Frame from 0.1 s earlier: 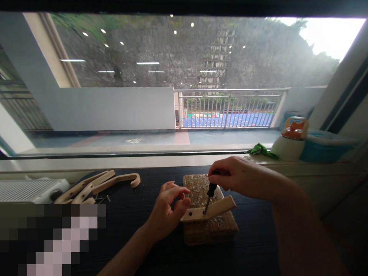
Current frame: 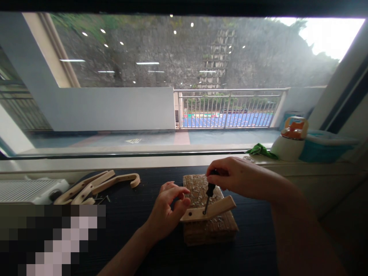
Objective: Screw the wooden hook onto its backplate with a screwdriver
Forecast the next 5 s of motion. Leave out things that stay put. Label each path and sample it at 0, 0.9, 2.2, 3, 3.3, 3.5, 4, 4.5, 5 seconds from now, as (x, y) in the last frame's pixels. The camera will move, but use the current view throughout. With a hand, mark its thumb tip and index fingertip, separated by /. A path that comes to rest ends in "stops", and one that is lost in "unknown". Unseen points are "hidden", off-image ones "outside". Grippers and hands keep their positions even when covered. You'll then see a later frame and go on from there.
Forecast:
right hand: (211, 178)/(209, 183) (217, 184)/(207, 184) (212, 181)/(206, 182) (213, 183)/(206, 184) (216, 184)/(204, 181) (217, 185)/(205, 183) (212, 184)/(206, 185) (215, 187)/(204, 185) (217, 185)/(205, 182)

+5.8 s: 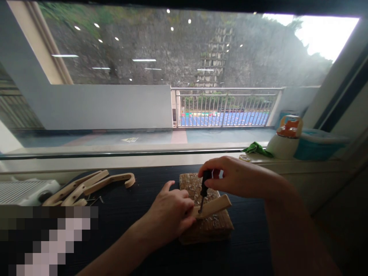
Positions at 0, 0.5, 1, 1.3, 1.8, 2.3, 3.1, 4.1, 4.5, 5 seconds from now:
left hand: (193, 217)/(189, 219) (193, 216)/(190, 214) (193, 216)/(191, 215) (194, 215)/(192, 215) (185, 215)/(184, 205) (185, 217)/(180, 215) stops

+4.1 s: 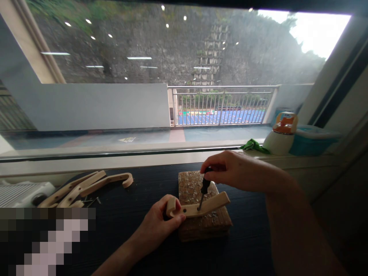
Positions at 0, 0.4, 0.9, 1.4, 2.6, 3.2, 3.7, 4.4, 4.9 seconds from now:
curved wooden hook: (196, 210) (196, 209) (197, 210) (196, 210) (196, 210) (197, 210) (197, 209) (197, 210) (192, 202)
brown rectangular backplate block: (204, 207) (204, 207) (204, 207) (204, 207) (204, 207) (204, 207) (204, 207) (204, 207) (197, 199)
left hand: (184, 215)/(179, 213) (184, 215)/(179, 213) (184, 215)/(179, 213) (184, 215)/(179, 213) (183, 215)/(179, 213) (184, 215)/(179, 213) (184, 215)/(179, 213) (184, 215)/(179, 213) (181, 207)/(176, 208)
right hand: (205, 177)/(202, 179) (207, 179)/(200, 179) (206, 178)/(203, 179) (207, 177)/(201, 179) (207, 178)/(201, 182) (204, 177)/(200, 179) (204, 179)/(199, 181) (205, 178)/(199, 182) (201, 170)/(196, 173)

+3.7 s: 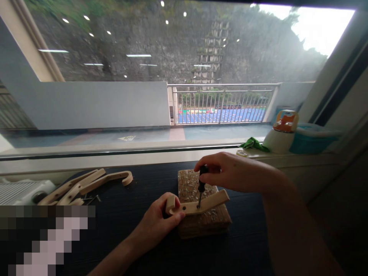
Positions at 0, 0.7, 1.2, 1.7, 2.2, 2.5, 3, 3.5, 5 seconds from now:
black-handled screwdriver: (201, 186) (202, 187) (198, 181) stops
curved wooden hook: (196, 207) (196, 207) (191, 199) stops
brown rectangular backplate block: (203, 204) (203, 204) (196, 196) stops
left hand: (183, 212)/(178, 211) (183, 212)/(178, 211) (180, 205)/(175, 206) (179, 204)/(176, 200) stops
right hand: (203, 177)/(197, 178) (203, 175)/(198, 179) (200, 168)/(194, 171) (195, 168)/(193, 171) (198, 170)/(195, 173) (199, 171)/(192, 172) (199, 171)/(192, 171) (202, 171)/(195, 172) (199, 169)/(195, 170)

